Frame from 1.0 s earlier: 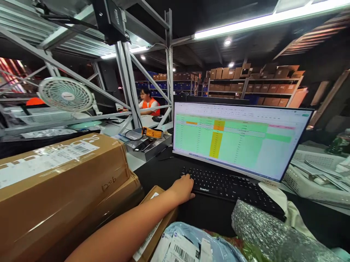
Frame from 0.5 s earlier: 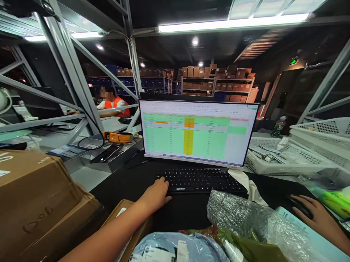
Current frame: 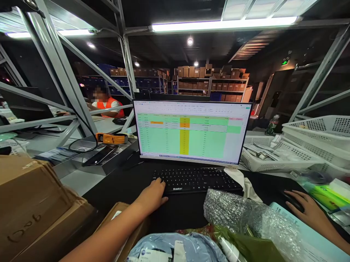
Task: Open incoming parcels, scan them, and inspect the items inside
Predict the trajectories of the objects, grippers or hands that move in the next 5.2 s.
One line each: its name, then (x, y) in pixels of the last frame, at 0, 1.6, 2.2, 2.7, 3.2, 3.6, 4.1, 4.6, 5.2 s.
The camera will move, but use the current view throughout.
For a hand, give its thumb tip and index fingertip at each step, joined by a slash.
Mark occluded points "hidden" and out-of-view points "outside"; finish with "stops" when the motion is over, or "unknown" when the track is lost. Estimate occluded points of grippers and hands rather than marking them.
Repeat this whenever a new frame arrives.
left hand: (165, 199)/(165, 188) (167, 207)/(169, 185) stops

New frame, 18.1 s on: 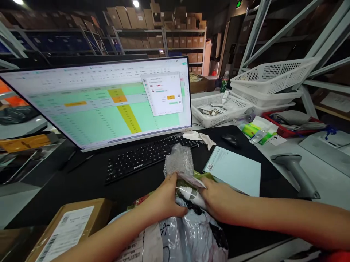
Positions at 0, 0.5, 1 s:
white bottle with white sachet: (191, 191) (209, 167) (232, 113)
olive green plastic bag: (203, 179) (204, 198) (203, 194)
left hand: (185, 210)/(184, 177) (181, 214)/(177, 174) (176, 218)/(173, 178)
right hand: (204, 203)/(200, 195) (214, 187)/(213, 177) (230, 128)/(234, 121)

